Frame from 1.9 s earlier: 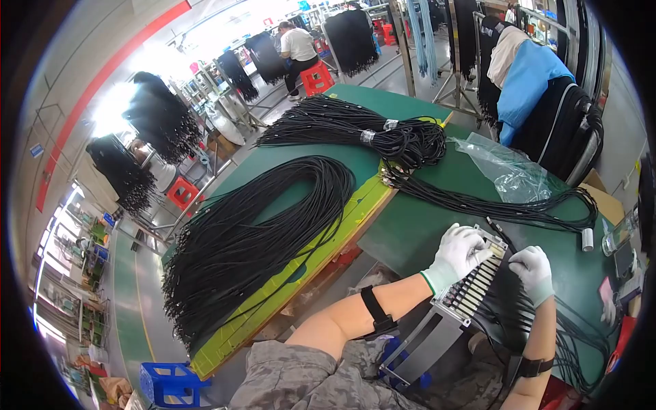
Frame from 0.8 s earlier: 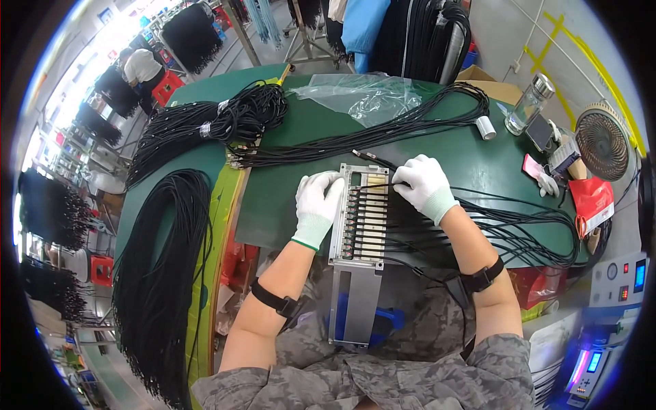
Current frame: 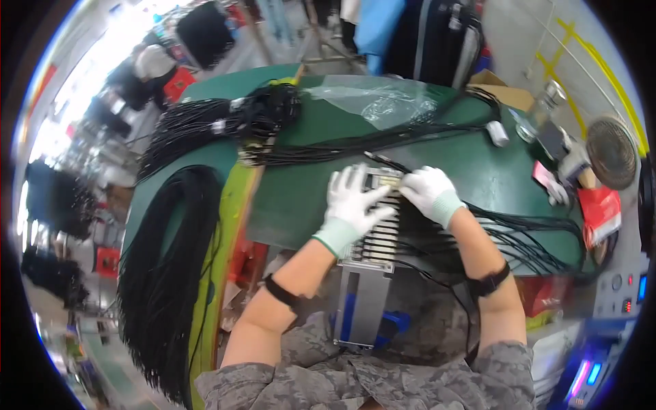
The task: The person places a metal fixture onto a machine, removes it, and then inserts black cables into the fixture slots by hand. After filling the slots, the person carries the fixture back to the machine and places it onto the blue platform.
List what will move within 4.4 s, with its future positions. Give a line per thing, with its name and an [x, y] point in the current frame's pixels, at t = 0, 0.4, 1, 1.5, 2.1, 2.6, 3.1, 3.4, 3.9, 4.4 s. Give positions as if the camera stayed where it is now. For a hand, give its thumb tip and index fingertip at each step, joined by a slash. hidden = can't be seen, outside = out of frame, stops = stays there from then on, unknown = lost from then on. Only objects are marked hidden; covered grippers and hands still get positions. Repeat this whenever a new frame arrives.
left hand: [387, 209]/[385, 186] [394, 206]/[397, 190] [375, 185]/[374, 183] [358, 178]/[357, 175] [363, 182]/[365, 172] [381, 197]/[382, 178] [379, 188]/[377, 180] [362, 175]/[356, 176] [355, 173]/[353, 170] [353, 175]/[352, 170]
right hand: [403, 190]/[408, 189] [429, 177]/[429, 170] [396, 190]/[396, 178] [408, 190]/[410, 187] [403, 185]/[406, 184] [419, 174]/[414, 172] [389, 197]/[389, 178] [409, 188]/[411, 182] [409, 179]/[411, 178] [408, 178]/[406, 175]

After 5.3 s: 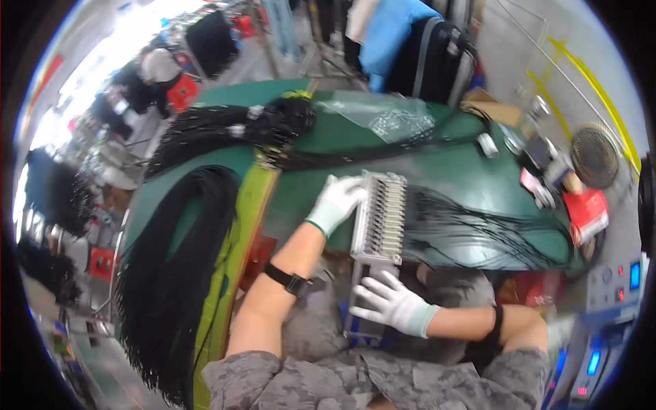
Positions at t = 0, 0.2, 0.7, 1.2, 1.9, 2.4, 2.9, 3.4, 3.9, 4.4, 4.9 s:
hinged metal slotted fixture: [380, 220] [381, 219] [383, 220] [383, 213] [383, 213] [383, 213] [383, 213] [374, 196] [613, 292] hidden [536, 386]
hinged metal slotted fixture: hidden hidden hidden hidden [531, 390] [545, 375] [430, 262] [383, 245] [406, 244] [406, 200] [398, 198]
bunch of black cables: [482, 228] [482, 228] [482, 228] [482, 228] [482, 228] [482, 228] [482, 228] [515, 232] [556, 301] outside [501, 399]
bunch of black cables: hidden hidden hidden hidden [488, 399] [505, 404] [466, 315] [414, 291] [434, 308] [430, 272] [424, 278]
left hand: [364, 198]/[367, 188] [358, 191]/[363, 184] [356, 195]/[380, 176] outside [368, 261]/[408, 270] [416, 284]/[429, 278] [397, 286]/[409, 262] [364, 261]/[374, 239] [371, 251]/[387, 222] [381, 196]/[388, 191] [374, 193]/[381, 189]
right hand: [382, 313]/[353, 307] [374, 317]/[349, 311] [406, 201]/[413, 178] [442, 278]/[447, 255] [533, 407]/outside [559, 395]/[555, 394] [464, 221]/[465, 220] [356, 171]/[378, 165] [617, 280]/[623, 271] unknown

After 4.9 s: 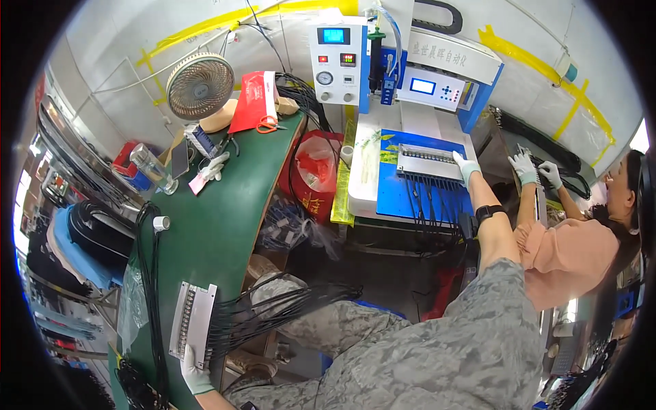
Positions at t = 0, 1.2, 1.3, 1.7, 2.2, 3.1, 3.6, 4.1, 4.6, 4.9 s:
hinged metal slotted fixture: [194, 324] [192, 324] [191, 323] [198, 321] [201, 321] [185, 362] [201, 342] stops
bunch of black cables: [272, 307] [279, 310] [278, 309] [284, 305] [284, 292] [275, 292] [250, 309] [245, 317] [250, 316] [261, 320]
left hand: [185, 346]/[186, 336] [189, 354]/[186, 343] [185, 351]/[186, 341] [187, 346]/[190, 346] [222, 349]/[202, 348] outside/[179, 405] [231, 361]/[197, 347] stops
right hand: [451, 153]/[461, 161] [476, 205]/[475, 185] [478, 219]/[477, 195] [481, 186]/[484, 176] [219, 269]/[227, 269] [263, 290]/[263, 286] [256, 337]/[241, 334] [240, 339]/[249, 345] [251, 340]/[259, 349] [269, 341]/[276, 351]

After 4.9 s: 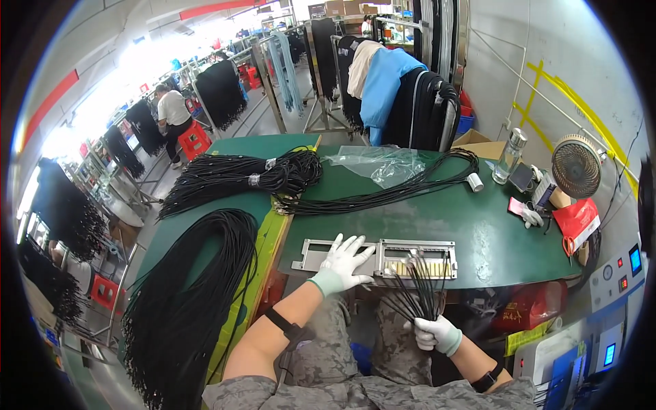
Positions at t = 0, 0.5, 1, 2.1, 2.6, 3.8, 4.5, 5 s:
hinged metal slotted fixture: [402, 259] [405, 257] [405, 257] [398, 263] [394, 265] [384, 262] stops
bunch of black cables: [423, 305] [427, 331] [411, 282] [374, 197] stops
left hand: [368, 279]/[373, 246] [416, 351]/[441, 295] [307, 222]/[326, 234] [338, 250]/[335, 242] [340, 264]/[332, 257] [222, 230]/[219, 234] [210, 232]/[213, 231] [234, 237]/[222, 235]
right hand: [417, 322]/[406, 330] [430, 348]/[419, 352] [489, 302]/[492, 291] [374, 352]/[361, 345] [448, 278]/[432, 256] [391, 264]/[390, 245] stops

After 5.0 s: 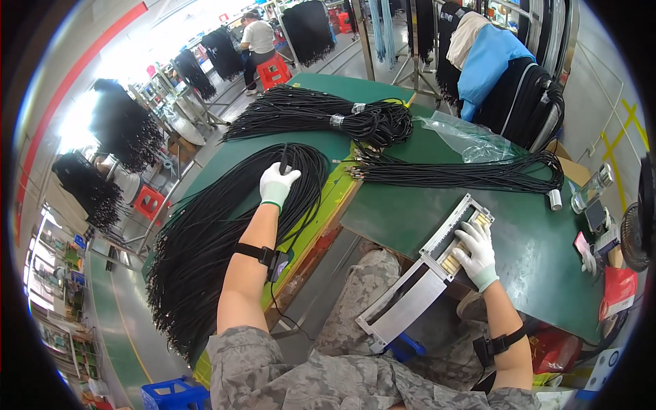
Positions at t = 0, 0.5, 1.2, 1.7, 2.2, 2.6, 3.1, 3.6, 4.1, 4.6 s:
bunch of black cables: [272, 179] [268, 177] [254, 168] [264, 216] [165, 243] [192, 253] [169, 227] [437, 279] [529, 276] [526, 271]
left hand: [300, 174]/[287, 170] [287, 164]/[285, 168] [267, 156]/[266, 158] [318, 236]/[305, 233] [245, 225]/[194, 209] [248, 224]/[240, 206] [137, 205]/[130, 190] [188, 202]/[200, 186] [453, 223]/[470, 208] [455, 264]/[456, 258]
right hand: [454, 252]/[459, 233] [455, 252]/[459, 233] [459, 248]/[461, 231] [322, 219]/[312, 230] [234, 196]/[254, 218] [258, 218]/[284, 217] [529, 141]/[526, 109] [550, 235]/[539, 237] [603, 302]/[603, 295] [594, 308]/[597, 302]

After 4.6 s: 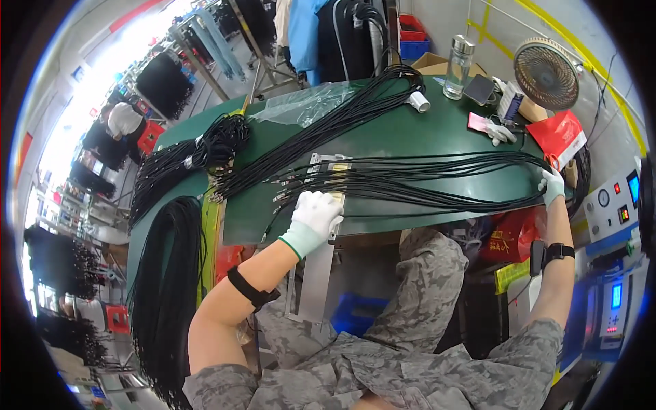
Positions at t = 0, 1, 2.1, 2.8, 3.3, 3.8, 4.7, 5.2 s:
left hand: [341, 220]/[339, 215] [303, 241]/[304, 224] [318, 227]/[313, 225] [293, 218]/[292, 215] [316, 231]/[313, 215] [335, 243]/[331, 216] [311, 219]/[308, 225] [295, 213]/[294, 211]
right hand: [542, 169]/[542, 162] [356, 202]/[350, 158] [327, 231]/[322, 213] [349, 215]/[354, 214] [349, 221]/[353, 218] [359, 187]/[361, 181] [327, 228]/[322, 218] [342, 212]/[346, 211]

